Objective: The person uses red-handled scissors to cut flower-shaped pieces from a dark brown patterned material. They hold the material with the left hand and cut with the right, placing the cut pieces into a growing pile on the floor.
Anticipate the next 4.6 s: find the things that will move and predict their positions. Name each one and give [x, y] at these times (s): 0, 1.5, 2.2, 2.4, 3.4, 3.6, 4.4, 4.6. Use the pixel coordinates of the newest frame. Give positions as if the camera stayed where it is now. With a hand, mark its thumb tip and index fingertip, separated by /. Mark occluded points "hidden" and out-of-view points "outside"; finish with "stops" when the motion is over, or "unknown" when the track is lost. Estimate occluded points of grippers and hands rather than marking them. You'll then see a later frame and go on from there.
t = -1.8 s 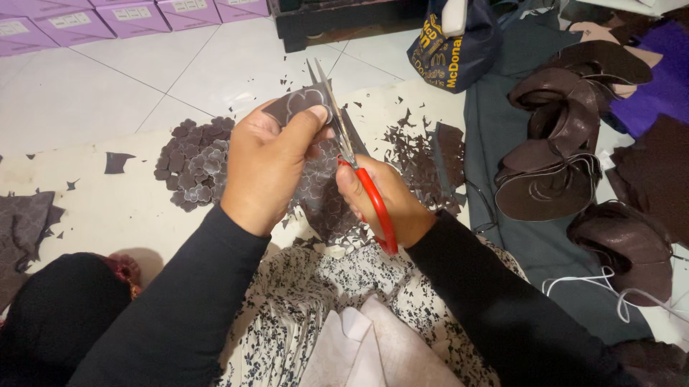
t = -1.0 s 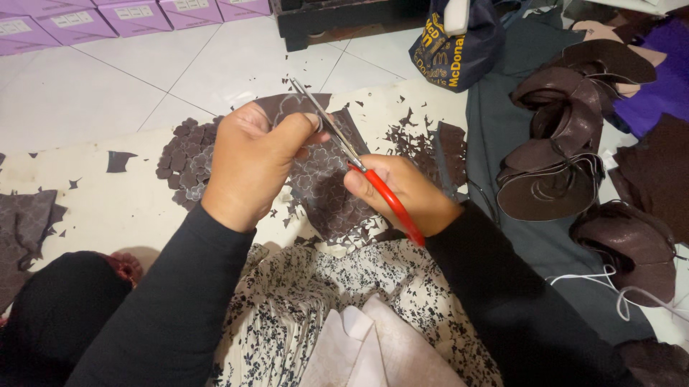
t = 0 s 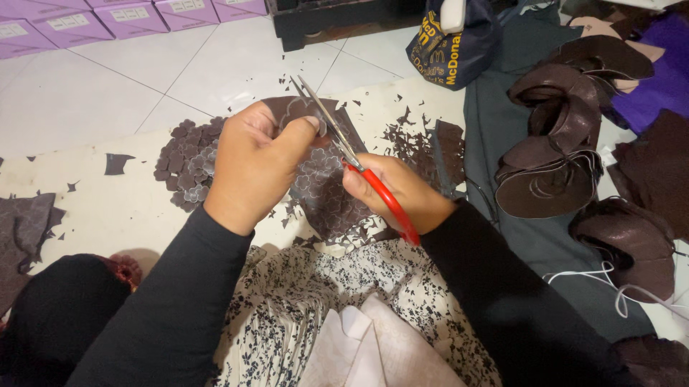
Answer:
left hand: [310, 122]/[321, 122] [306, 113]/[306, 115] [306, 114]/[313, 116] [305, 113]/[312, 115] [315, 114]/[319, 115] stops
right hand: [344, 177]/[362, 195] [343, 168]/[359, 195] [345, 167]/[362, 198] [347, 169]/[365, 197] [344, 168]/[347, 191] [343, 176]/[349, 189] [347, 163]/[367, 193] [349, 159]/[362, 189]

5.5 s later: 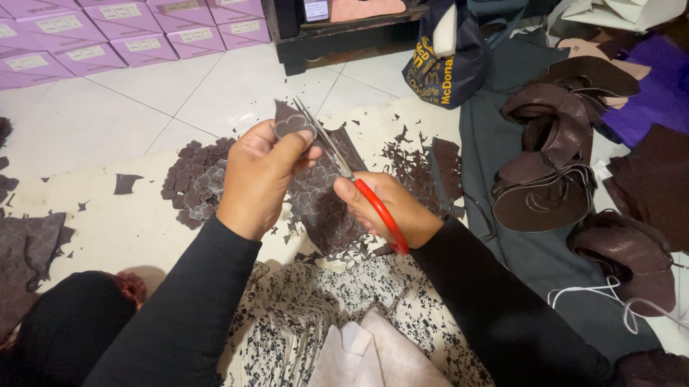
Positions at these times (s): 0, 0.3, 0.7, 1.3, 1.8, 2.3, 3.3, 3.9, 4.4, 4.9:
left hand: [303, 134]/[308, 131] [308, 138]/[314, 138] [306, 138]/[311, 139] [314, 141]/[317, 147] [313, 138]/[316, 145] [310, 135]/[315, 140] [303, 138]/[312, 139] [309, 142]/[314, 145] [311, 131]/[309, 132] [313, 127]/[312, 129]
right hand: [343, 181]/[359, 211] [340, 187]/[356, 211] [340, 185]/[356, 210] [337, 192]/[340, 205] [340, 182]/[348, 208] [339, 185]/[346, 206] [340, 189]/[354, 210] [337, 192]/[350, 211] [337, 183]/[352, 207] [338, 180]/[354, 204]

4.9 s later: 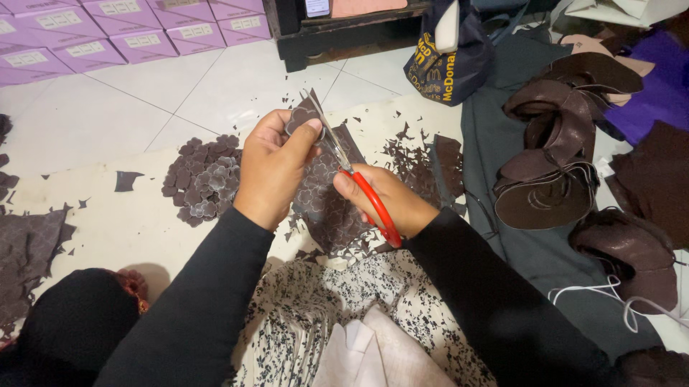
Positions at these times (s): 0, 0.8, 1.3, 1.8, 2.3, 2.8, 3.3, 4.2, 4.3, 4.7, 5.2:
left hand: [315, 123]/[313, 126] [320, 127]/[322, 129] [322, 122]/[325, 125] [320, 117]/[324, 121] [304, 124]/[306, 125] [311, 129]/[313, 131] [310, 132]/[313, 130] [312, 132]/[318, 132] [310, 132]/[317, 131] stops
right hand: [340, 177]/[356, 201] [347, 182]/[349, 197] [349, 174]/[354, 197] [344, 170]/[348, 198] [333, 176]/[346, 202] [339, 183]/[357, 201] [344, 182]/[371, 206] [344, 179]/[365, 206] [344, 182]/[369, 207] [343, 190]/[361, 208] [347, 185]/[377, 210]

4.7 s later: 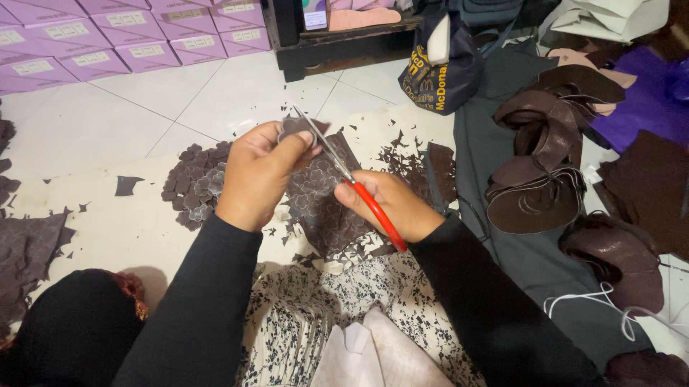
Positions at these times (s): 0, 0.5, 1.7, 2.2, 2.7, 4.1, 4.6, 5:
red-handled scissors: [351, 181] [354, 179] [353, 175] [351, 175] [358, 175] [393, 172] [401, 185] [407, 188]
small brown flower-shaped piece: [299, 131] [300, 134] [315, 138] [313, 139] [305, 143] hidden hidden hidden
left hand: [303, 136]/[313, 133] [305, 139]/[315, 141] [314, 134]/[308, 136] [313, 131]/[315, 132] [307, 135]/[309, 135] [325, 166]/[306, 160] [346, 213]/[339, 205] [399, 214]/[391, 202]
right hand: [338, 190]/[356, 208] [342, 186]/[371, 210] [340, 179]/[357, 205] [340, 177]/[355, 205] [342, 180]/[367, 210] [379, 195]/[409, 203] [382, 207]/[411, 208] [385, 207]/[410, 210]

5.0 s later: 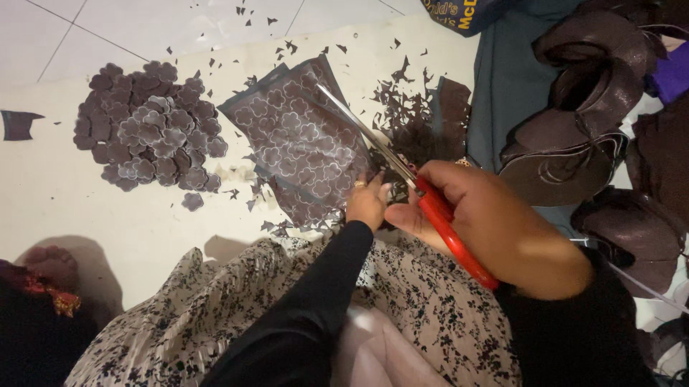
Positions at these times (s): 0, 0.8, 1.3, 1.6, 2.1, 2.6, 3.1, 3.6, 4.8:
red-handled scissors: [416, 183] [408, 183] [403, 183] [399, 182] [409, 180] [423, 166] [421, 169] [429, 174] [424, 171]
brown sheet with flower outlines: [298, 140] [298, 140] [307, 140] [305, 147] [368, 105] [393, 108] [308, 135] [290, 139] [290, 139]
left hand: [394, 176]/[385, 159] [299, 155]/[259, 140] [298, 153]/[263, 134] [299, 153]/[273, 145] [372, 125]/[364, 118] [383, 104]/[365, 102] [279, 139]/[263, 130] [302, 183]/[253, 170] [378, 203]/[373, 185]
right hand: [382, 214]/[415, 212] [381, 215]/[412, 216] [374, 212]/[416, 224] [378, 211]/[402, 218] [389, 214]/[405, 209] [394, 200]/[412, 205] [395, 204]/[423, 211] [405, 207]/[428, 210] [390, 200]/[404, 195]

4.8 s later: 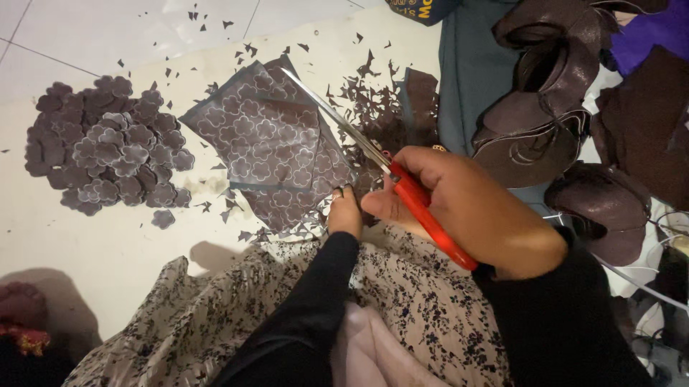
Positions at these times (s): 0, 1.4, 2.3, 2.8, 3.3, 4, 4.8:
red-handled scissors: [390, 168] [450, 128] [379, 103] [336, 160] [337, 156] [342, 163] [339, 156]
long brown strip with flower outlines: [335, 163] [394, 255] hidden hidden hidden hidden hidden
left hand: [357, 199]/[351, 182] [379, 170]/[367, 137] [297, 126]/[310, 124] [255, 84]/[273, 92] [261, 88]/[284, 90] [252, 90]/[272, 94] [256, 93]/[335, 78]
right hand: [357, 202]/[374, 193] [394, 145]/[394, 137] [325, 147]/[343, 150] [321, 186]/[328, 198] [327, 160]/[331, 196] [327, 176]/[350, 211] [321, 158]/[327, 196]

